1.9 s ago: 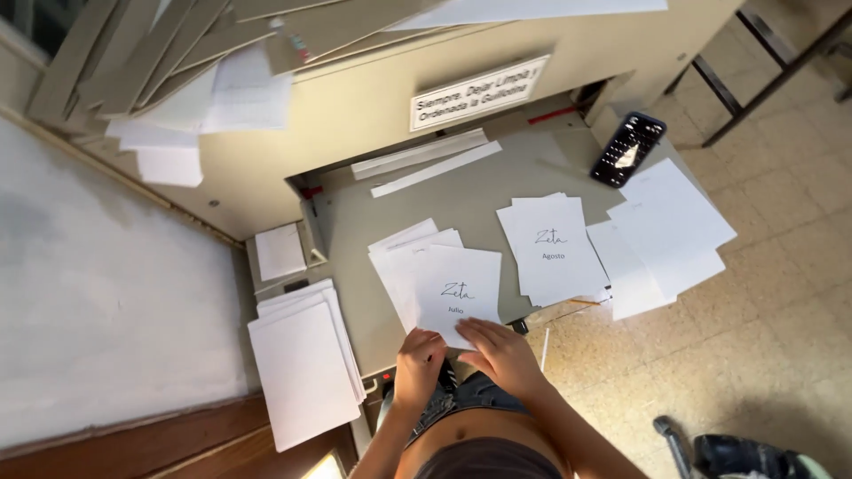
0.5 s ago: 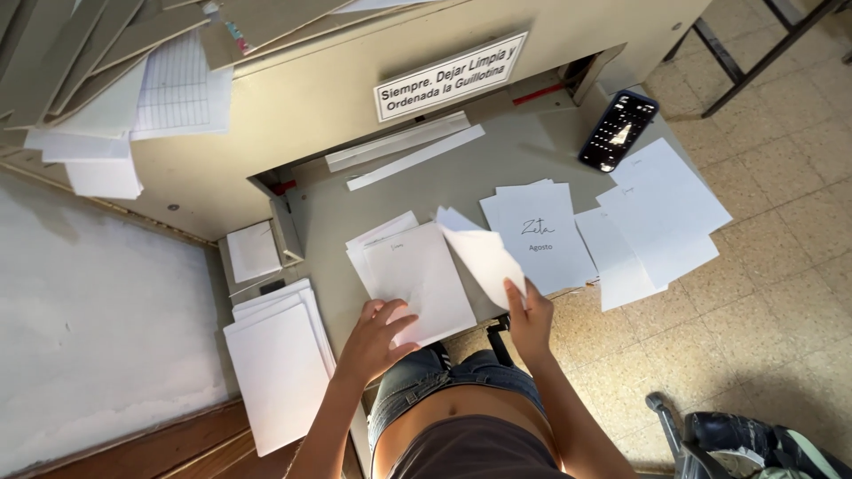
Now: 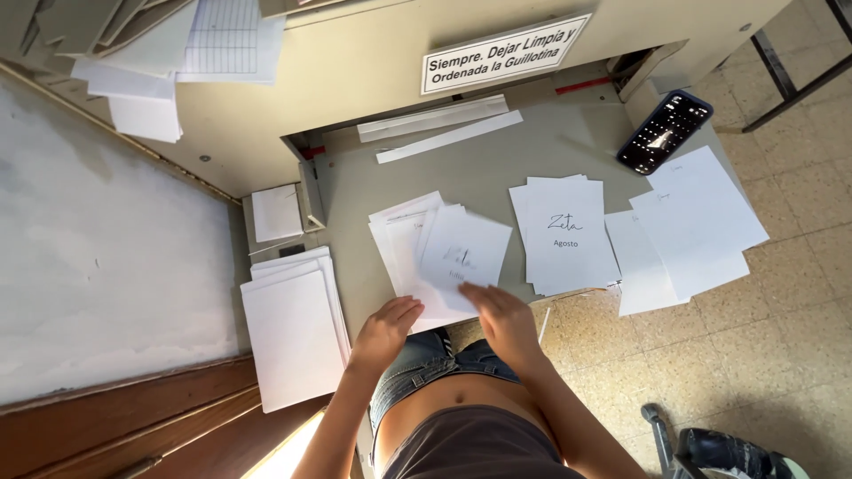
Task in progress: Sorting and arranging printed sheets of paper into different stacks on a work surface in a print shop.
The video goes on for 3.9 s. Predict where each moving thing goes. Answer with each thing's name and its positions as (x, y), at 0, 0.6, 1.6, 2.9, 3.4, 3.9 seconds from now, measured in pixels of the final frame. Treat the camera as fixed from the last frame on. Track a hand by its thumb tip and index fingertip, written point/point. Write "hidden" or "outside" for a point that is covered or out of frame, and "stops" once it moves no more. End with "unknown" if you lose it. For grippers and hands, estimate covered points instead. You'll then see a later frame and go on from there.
left hand: (410, 315)/(421, 311) (437, 333)/(424, 323) (431, 330)/(425, 322) (424, 330)/(427, 328) stops
right hand: (482, 302)/(458, 288) (486, 305)/(467, 284) (467, 316)/(452, 298) (481, 306)/(465, 292) (477, 320)/(459, 306) (484, 319)/(466, 309)

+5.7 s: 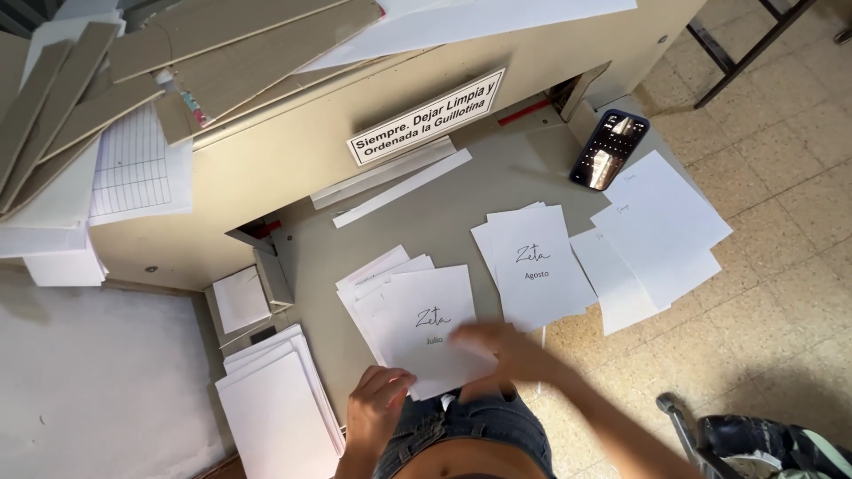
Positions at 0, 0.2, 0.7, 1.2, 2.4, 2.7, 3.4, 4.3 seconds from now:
stack of sheets with 'Zeta Julio' cover: (433, 329) (443, 328) (493, 312) (511, 303) (474, 294) (465, 296) (479, 287) (435, 329)
left hand: (406, 379)/(412, 380) (412, 368)/(413, 362) (440, 420)/(425, 392) (440, 403)/(430, 376) (423, 389)/(414, 364) (413, 379)/(417, 373) (424, 398)/(420, 361) (441, 394)/(443, 387)
right hand: (475, 354)/(455, 332) (457, 378)/(436, 358) (513, 331)/(506, 338) (543, 338)/(537, 342) (508, 334)/(511, 331) (495, 353)/(491, 344) (510, 325)/(519, 329) (479, 360)/(470, 349)

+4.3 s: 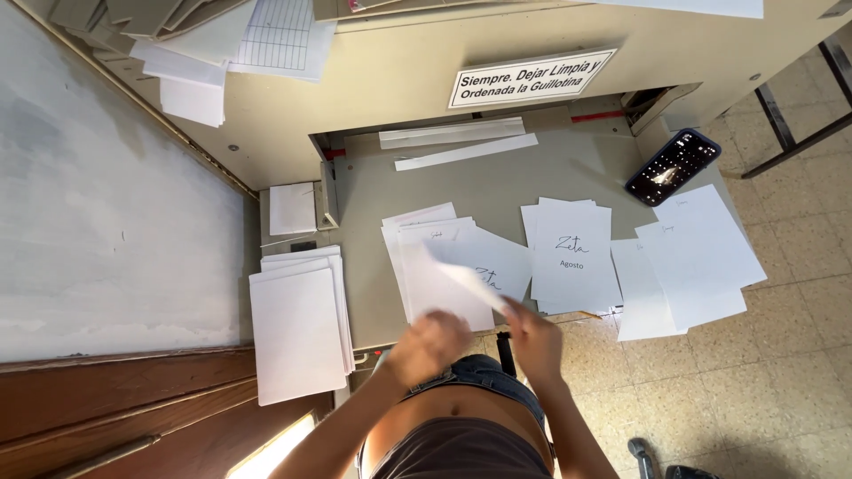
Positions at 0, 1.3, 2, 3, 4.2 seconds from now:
stack of sheets with 'Zeta Julio' cover: (473, 277) (511, 275) (518, 278) (503, 268) (529, 248)
left hand: (466, 333)/(469, 328) (433, 270)/(419, 259) (442, 296)/(450, 283) (442, 285)/(424, 255) (434, 274)/(415, 251)
right hand: (507, 314)/(500, 304) (527, 306)/(528, 312) (527, 311)/(528, 314) (493, 328)/(483, 294) (543, 294)/(542, 299)

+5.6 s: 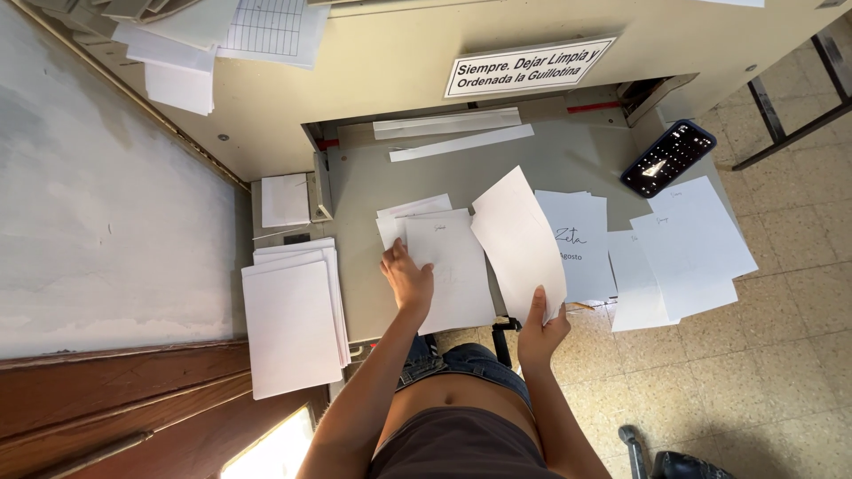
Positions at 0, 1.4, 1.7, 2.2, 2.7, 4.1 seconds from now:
stack of sheets with 'Zeta Julio' cover: (519, 246) (481, 254) (493, 251) (496, 249) (496, 250) (480, 271)
left hand: (428, 267)/(399, 242) (448, 264)/(436, 254) (447, 266)/(442, 256) (435, 273)/(430, 257) (451, 281)/(426, 249) (460, 287)/(434, 275)
right hand: (539, 289)/(537, 290) (502, 298)/(502, 283) (509, 295)/(507, 289) (511, 291)/(506, 295) (514, 292)/(508, 291) (469, 339)/(456, 309)

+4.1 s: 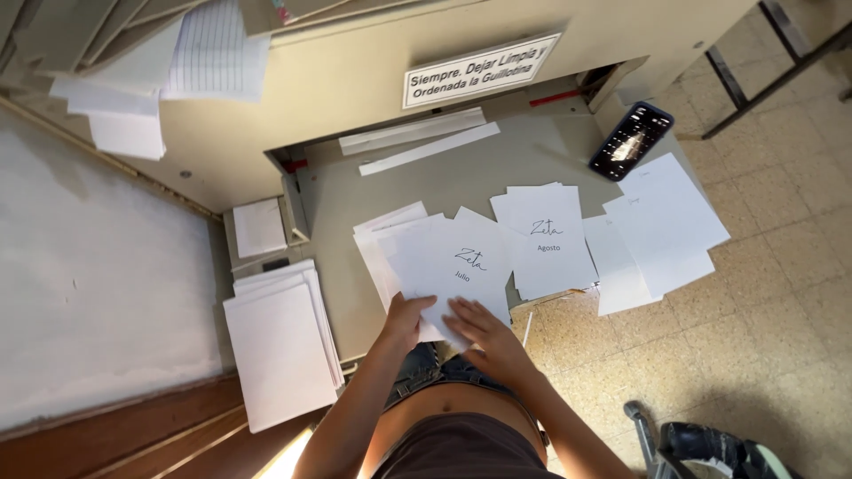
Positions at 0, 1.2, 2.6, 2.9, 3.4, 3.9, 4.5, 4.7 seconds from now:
stack of sheets with 'Zeta Julio' cover: (463, 273) (434, 263) (717, 315) (758, 323) outside (686, 280) (701, 279) (710, 261)
white sheet with small heading: (676, 201) (676, 201) (676, 201) (676, 201) (682, 207) (681, 204) (721, 182) outside
left hand: (446, 291)/(421, 282) (423, 261)/(399, 226) (720, 300)/(674, 267) (712, 264)/(713, 268) (690, 202)/(676, 173) (681, 198)/(667, 152) (734, 133)/(733, 135) outside
right hand: (460, 342)/(443, 314) (437, 271)/(446, 264) (732, 293)/(698, 283) (785, 315)/(764, 302) (849, 330)/(828, 307) (728, 287)/(711, 267) (730, 281)/(710, 264) (744, 270)/(726, 254)

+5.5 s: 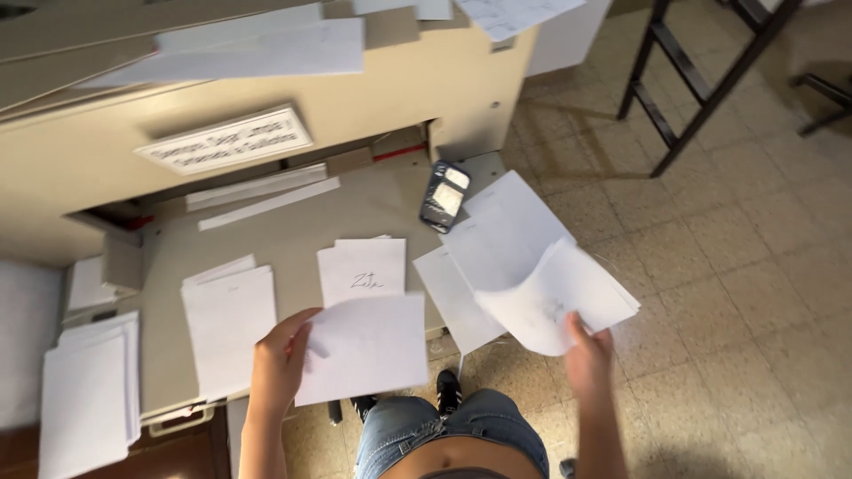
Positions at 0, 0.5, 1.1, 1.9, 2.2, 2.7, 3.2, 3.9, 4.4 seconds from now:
stack of sheets with 'Zeta Julio' cover: (559, 303) (386, 386) (393, 376) (317, 400) (330, 403) (327, 393) (258, 351) (231, 371) (235, 356)
white sheet with small heading: (362, 347) (306, 423) hidden hidden hidden hidden hidden hidden hidden
left hand: (306, 327)/(317, 309) (330, 327)/(343, 300) (238, 354)/(193, 338) (233, 394)/(233, 342) (260, 396)/(241, 346) (238, 382)/(244, 346) (154, 392)/(164, 376) (185, 345)/(207, 362) (172, 381)/(191, 389)
right hand: (560, 304)/(570, 300) (400, 351)/(386, 346) (400, 351)/(383, 332) (326, 386)/(321, 358) (341, 389)/(333, 363) (329, 392)/(331, 365) (269, 353)/(272, 346) (227, 360)/(261, 349) (243, 347)/(275, 339)

